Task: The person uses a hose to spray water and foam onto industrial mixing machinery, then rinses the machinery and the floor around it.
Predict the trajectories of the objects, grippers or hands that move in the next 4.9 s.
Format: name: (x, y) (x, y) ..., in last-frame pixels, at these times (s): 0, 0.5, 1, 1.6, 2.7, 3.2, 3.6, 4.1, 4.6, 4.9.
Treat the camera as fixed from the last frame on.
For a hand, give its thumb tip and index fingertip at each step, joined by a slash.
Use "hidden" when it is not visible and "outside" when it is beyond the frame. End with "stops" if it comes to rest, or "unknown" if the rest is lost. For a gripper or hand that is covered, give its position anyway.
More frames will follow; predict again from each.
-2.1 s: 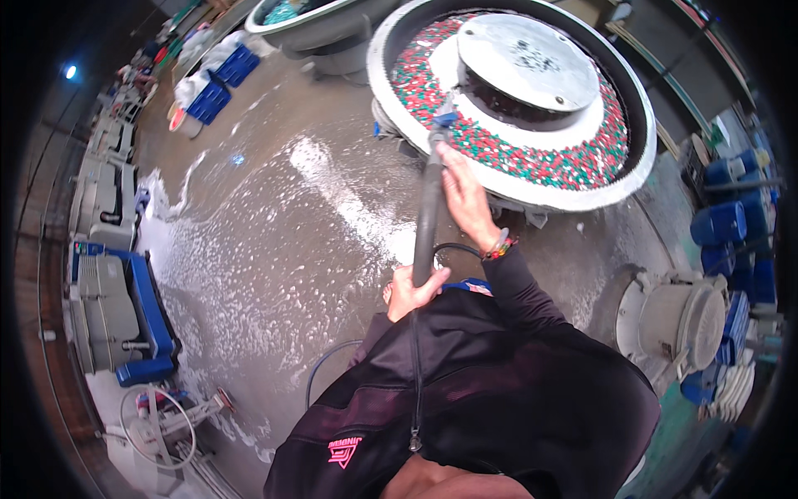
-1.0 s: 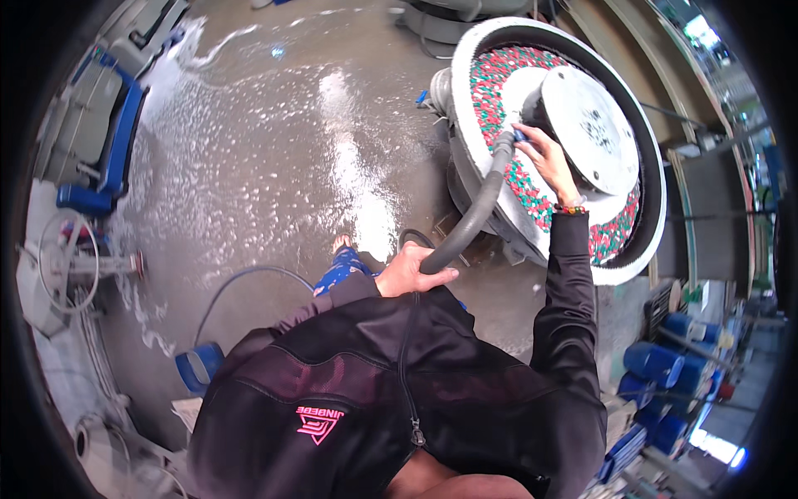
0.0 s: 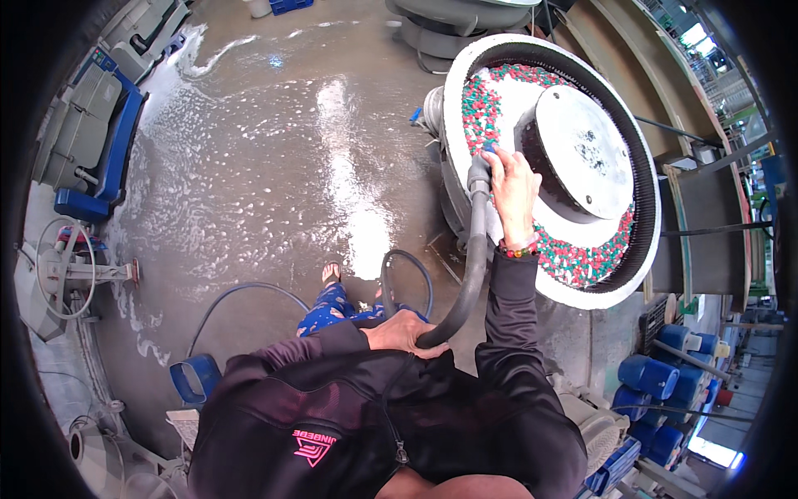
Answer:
dark grey hose with blue valve nozzle: (476, 264) (313, 223) (295, 215) (249, 205) (217, 105) (207, 91) (196, 80) (211, 26) (202, 33) (194, 29)
left hand: (441, 348)/(432, 342) (332, 256)/(333, 259) (290, 241)/(297, 249) (249, 197)/(250, 203) (221, 99)/(222, 107) (212, 87)/(211, 83) (205, 70)/(203, 67) (215, 27)/(215, 29) (205, 20)/(207, 21) (197, 18)/(196, 18)
right hand: (492, 156)/(495, 150) (289, 125)/(295, 128) (284, 163)/(289, 176) (233, 193)/(234, 198) (209, 94)/(210, 98) (200, 81)/(202, 83) (186, 78)/(187, 80) (202, 41)/(201, 42) (195, 38)/(196, 40) (187, 32)/(189, 35)

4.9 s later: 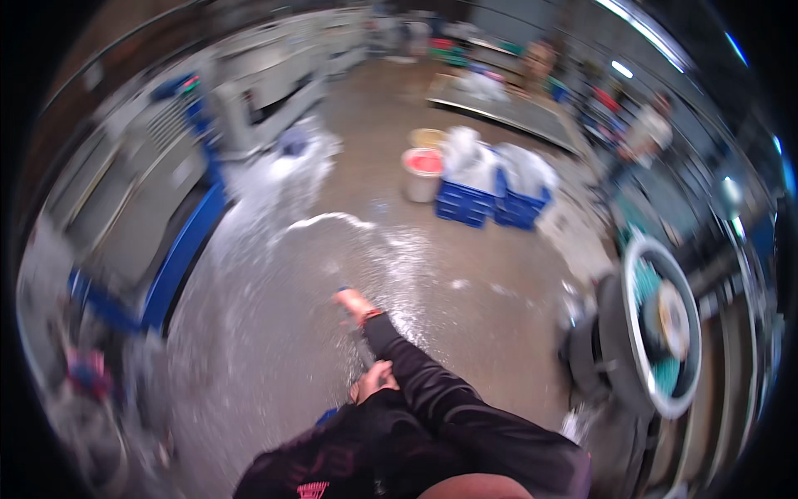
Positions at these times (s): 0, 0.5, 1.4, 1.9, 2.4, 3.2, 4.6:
dark grey hose with blue valve nozzle: (364, 349) (346, 286) (381, 223) (356, 186) (314, 176) (361, 145) (345, 179)
left hand: (390, 371)/(388, 365) (354, 285)/(358, 294) (385, 212)/(396, 223) (372, 186)/(374, 194) (328, 176)/(331, 182) (372, 139)/(373, 146) (361, 161)/(362, 166)
right hand: (337, 305)/(337, 303) (324, 246)/(325, 252) (356, 224)/(353, 212) (333, 169)/(331, 168) (294, 162)/(294, 162) (342, 136)/(344, 139) (313, 186)/(314, 188)

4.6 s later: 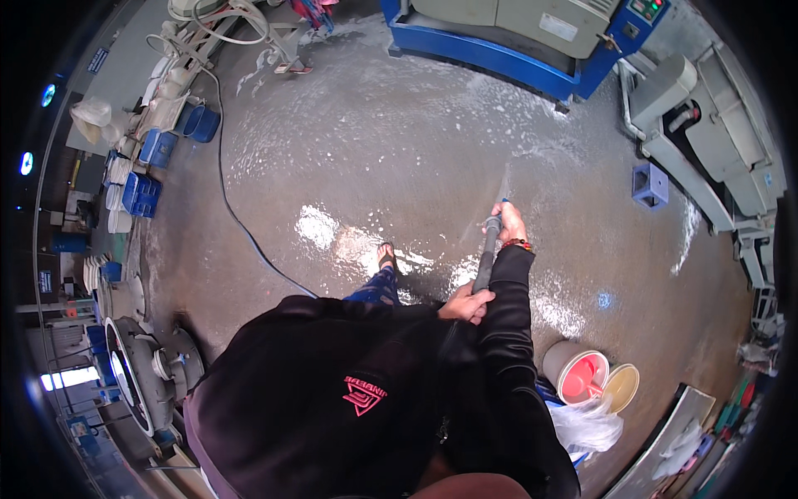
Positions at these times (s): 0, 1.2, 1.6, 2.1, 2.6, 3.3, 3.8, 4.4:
dark grey hose with blue valve nozzle: (486, 262) (246, 143) (225, 133) (192, 131) (190, 114) (201, 97) (210, 83) (242, 60)
left hand: (494, 294)/(486, 294) (239, 130)/(251, 134) (214, 128)/(224, 130) (176, 131)/(181, 136) (177, 116)/(182, 116) (185, 92)/(187, 95) (195, 88)/(195, 87) (229, 66)/(231, 63)
right hand: (496, 207)/(496, 209) (235, 150)/(238, 150) (219, 132)/(222, 133) (198, 117)/(201, 118) (197, 100)/(199, 99) (219, 90)/(220, 90) (233, 66)/(236, 66) (261, 43)/(264, 43)

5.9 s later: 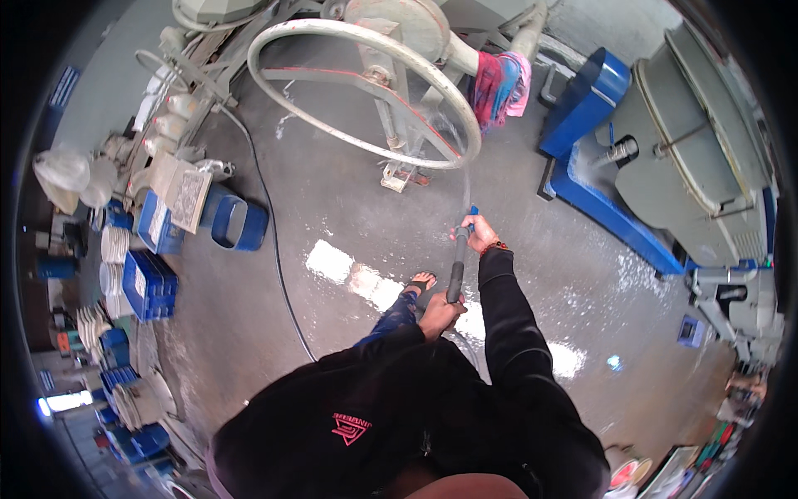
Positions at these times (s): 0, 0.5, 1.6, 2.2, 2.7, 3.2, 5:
dark grey hose with blue valve nozzle: (458, 271) (475, 296) (607, 359) (678, 386) (683, 381) (688, 408) (709, 420)
left hand: (466, 308)/(462, 300) (485, 327)/(484, 323) (597, 387)/(606, 374) (676, 406)/(681, 396) (688, 394)/(688, 390) (692, 422)/(692, 419) (710, 431)/(710, 430)
right hand: (461, 224)/(462, 216) (484, 271)/(487, 268) (628, 339)/(628, 337) (685, 362)/(686, 360) (687, 368)/(686, 368) (691, 395)/(688, 397) (714, 403)/(711, 403)

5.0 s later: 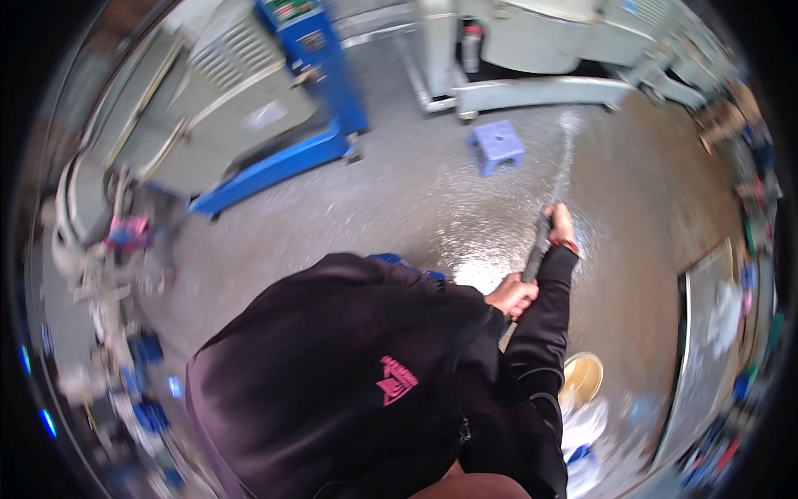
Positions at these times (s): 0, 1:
dark grey hose with blue valve nozzle: (536, 256) (349, 189)
left hand: (531, 292)/(527, 288) (348, 201)/(343, 202)
right hand: (547, 204)/(542, 210) (346, 161)/(347, 165)

